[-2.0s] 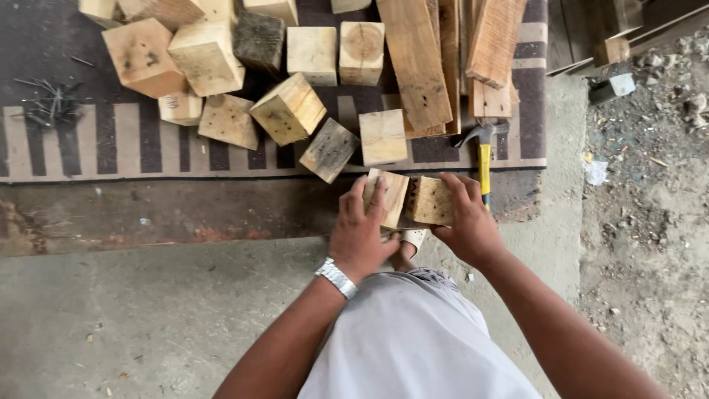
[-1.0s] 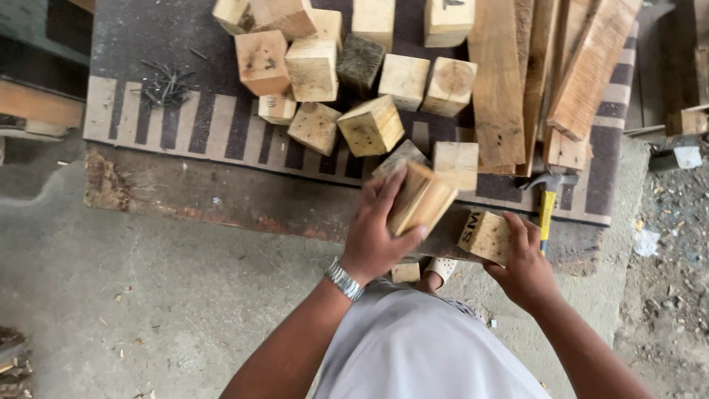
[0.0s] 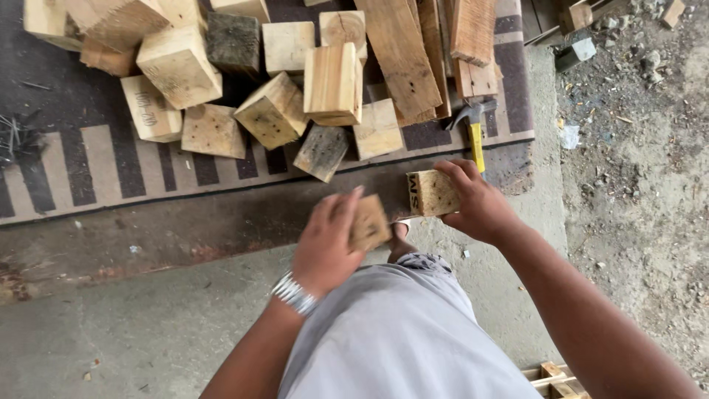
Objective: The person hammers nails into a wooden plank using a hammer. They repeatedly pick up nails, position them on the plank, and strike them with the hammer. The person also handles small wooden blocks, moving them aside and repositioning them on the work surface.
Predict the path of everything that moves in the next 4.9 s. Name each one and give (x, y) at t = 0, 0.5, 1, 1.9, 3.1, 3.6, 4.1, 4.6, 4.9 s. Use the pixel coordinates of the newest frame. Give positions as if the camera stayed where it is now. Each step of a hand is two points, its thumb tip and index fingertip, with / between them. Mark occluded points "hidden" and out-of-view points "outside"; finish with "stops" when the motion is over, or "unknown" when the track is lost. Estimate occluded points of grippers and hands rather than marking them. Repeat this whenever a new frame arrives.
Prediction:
wooden block stamped SM: (432, 193) (434, 196) (431, 193) (448, 195) (448, 198) (443, 194) (439, 193) (445, 197) (445, 197)
reddish wooden block with nail holes: (367, 223) (399, 200) (398, 200) (408, 201) (409, 200) (403, 199) stops
tan wooden block with nail holes: (213, 131) (213, 131) (213, 131) (216, 133) (368, 212) (366, 204) (363, 206) stops
weathered grey wooden block: (322, 152) (322, 152) (322, 152) (322, 152) (322, 152) (322, 152) (322, 152) (313, 139) (285, 95)
smooth pale wooden block: (377, 129) (377, 129) (377, 129) (377, 129) (377, 129) (377, 129) (377, 129) (361, 119) (357, 92)
left hand: (361, 245)/(355, 189) (403, 223)/(397, 174) (407, 229)/(402, 176) (223, 170)/(206, 113) (369, 239)/(375, 181) (381, 232)/(376, 174) (385, 229)/(375, 178) (357, 168)/(341, 153) (353, 123)/(311, 99)
right hand: (448, 220)/(441, 167) (434, 225)/(422, 170) (432, 220)/(419, 168) (421, 228)/(424, 173) (422, 228)/(426, 172) (418, 226)/(417, 174) (427, 227)/(416, 170) (365, 145)/(381, 91) (369, 89)/(366, 51)

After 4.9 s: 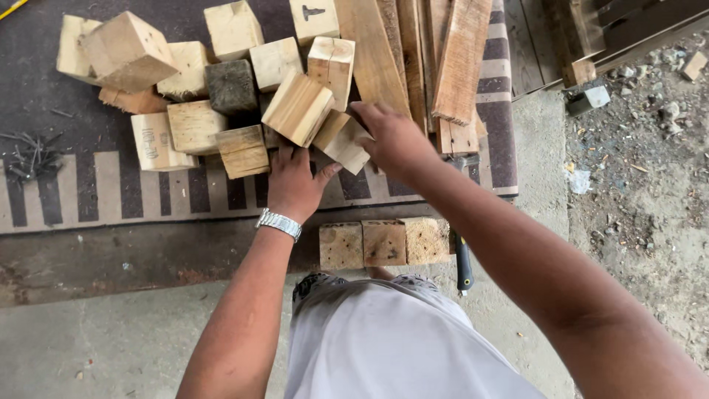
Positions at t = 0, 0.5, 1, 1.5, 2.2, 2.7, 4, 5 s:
yellow-handled claw hammer: (461, 227) (461, 227) (461, 227) (461, 227) (461, 227) (461, 227) (460, 209) hidden
long reddish wooden plank: (463, 58) (500, 62) (272, 243) (306, 247) (295, 253) (312, 252) (304, 250) (310, 252)
wooden block stamped SM: (427, 241) (427, 241) hidden hidden (445, 240) (450, 239) hidden hidden
tan wooden block with nail holes: (341, 246) (343, 247) (280, 239) (214, 232) stops
left hand: (342, 165)/(307, 139) (349, 276)/(340, 215) (211, 275)/(176, 252) (383, 266)/(383, 207) (384, 272)/(389, 208) (409, 266)/(409, 210) (416, 265)/(413, 208) (49, 170)/(19, 147)
right hand: (357, 137)/(358, 103) (474, 102)/(513, 47) (437, 273)/(419, 217) (433, 266)/(421, 207) (439, 259)/(434, 207) (428, 261)/(438, 209) (453, 254)/(464, 209) (457, 240)/(474, 240)

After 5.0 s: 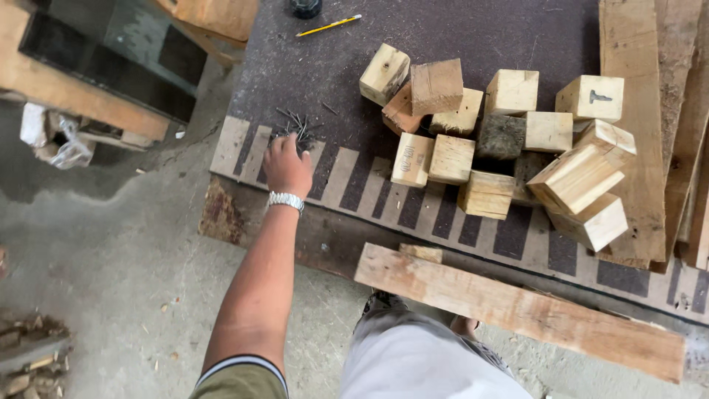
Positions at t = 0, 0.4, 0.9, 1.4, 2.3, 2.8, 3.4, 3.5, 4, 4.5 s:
yellow-handled claw hammer: hidden hidden hidden (566, 397) outside outside outside outside outside outside
long reddish wooden plank: (518, 310) (518, 310) (518, 310) (518, 310) (518, 310) (518, 310) (505, 305) (499, 302) stops
handful of dark nails: (295, 132) (296, 128) (287, 134) (289, 142) (428, 215) (541, 274) (648, 347) (643, 341) (640, 343) hidden
left hand: (310, 151)/(301, 127) (310, 133)/(305, 127) (279, 112)/(290, 115) (287, 123)/(293, 124) (308, 127)/(307, 135) (558, 272)/(558, 269) (669, 358)/(670, 349) (663, 354)/(662, 347) (661, 355)/(668, 349) (634, 378)/(657, 325)

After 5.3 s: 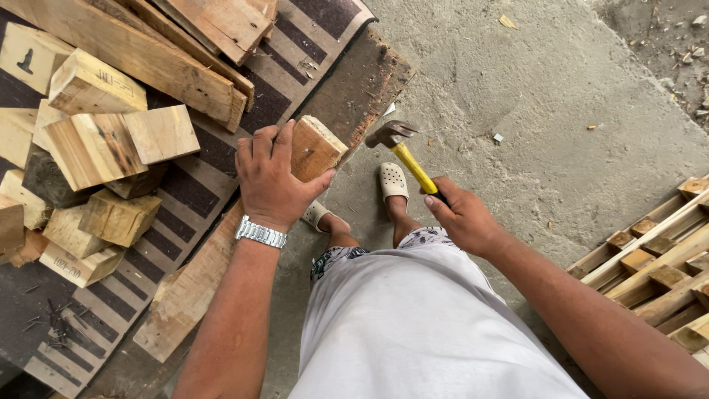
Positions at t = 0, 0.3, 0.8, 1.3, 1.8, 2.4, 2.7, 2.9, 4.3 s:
yellow-handled claw hammer: (414, 168) (398, 165) (375, 145) (392, 157) (398, 152) (404, 157) (399, 140) (431, 135) (390, 156)
right hand: (428, 199)/(427, 194) (411, 191)/(402, 195) (391, 167)/(381, 175) (409, 185)/(407, 194) (416, 187)/(417, 171) (423, 186)/(414, 193) (421, 181)/(417, 176) (431, 188)/(431, 174) (410, 187)/(418, 177)

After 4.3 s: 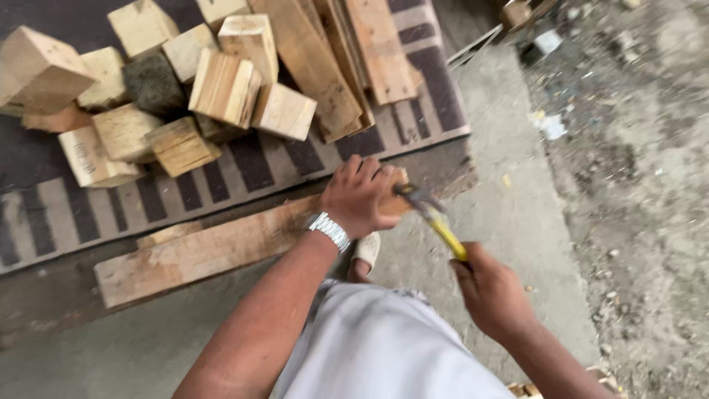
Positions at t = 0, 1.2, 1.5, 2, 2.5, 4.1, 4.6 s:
yellow-handled claw hammer: (445, 233) (335, 239) (271, 227) (230, 230) (146, 243) (282, 290) (137, 256)
long reddish wooden plank: (250, 237) (272, 225) (265, 228) (264, 233) (237, 244) (244, 236) (225, 248)
tan wooden block with nail holes: (170, 234) hidden hidden hidden (138, 274) hidden (111, 283)
left hand: (392, 222)/(389, 168) (190, 276)/(169, 222) (167, 284)/(153, 233) (154, 306)/(113, 242) (162, 292)/(137, 244) (90, 238)/(108, 229) (143, 307)/(89, 259)
right hand: (452, 265)/(458, 260) (335, 276)/(350, 269) (274, 262)/(288, 239) (236, 273)/(252, 250) (166, 265)/(169, 251) (280, 333)/(299, 319) (157, 300)/(161, 273)

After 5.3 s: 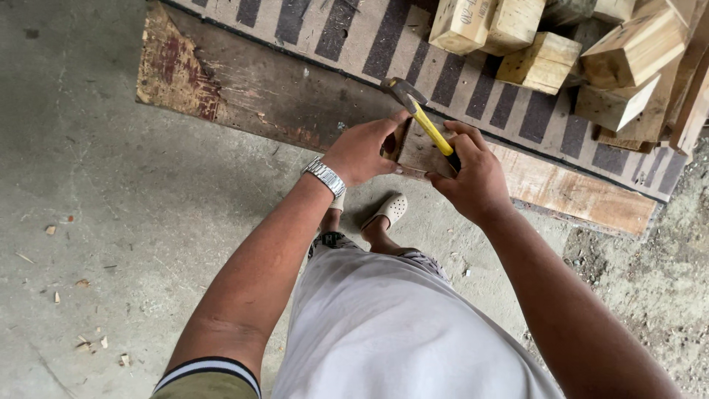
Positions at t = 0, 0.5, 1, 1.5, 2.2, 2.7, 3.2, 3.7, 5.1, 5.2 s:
yellow-handled claw hammer: (432, 131) (430, 132) (432, 131) (450, 121) (466, 113) (472, 111) (478, 110) (477, 109) (483, 218) (486, 211)
long reddish wooden plank: (527, 181) (527, 180) (528, 181) (531, 180) (534, 180) (542, 179) stops
handful of dark nails: hidden hidden hidden (328, 200) (375, 180) (402, 142) (428, 138) (429, 157) (433, 161) hidden
left hand: (400, 170)/(408, 106) (402, 169)/(405, 108) (399, 169)/(408, 104) (323, 187)/(332, 177) (382, 179)/(381, 177) (405, 143)/(416, 142) (438, 144)/(440, 128) (438, 163)/(443, 153) (443, 165)/(450, 150) (443, 166)/(454, 142)
right hand: (430, 178)/(450, 155) (432, 178)/(448, 151) (440, 180)/(449, 150) (453, 170)/(453, 137) (464, 163)/(462, 123) (471, 158)/(474, 134) (469, 157)/(467, 136) (469, 160)/(475, 151) (473, 251)/(474, 254) (477, 247)/(478, 249)

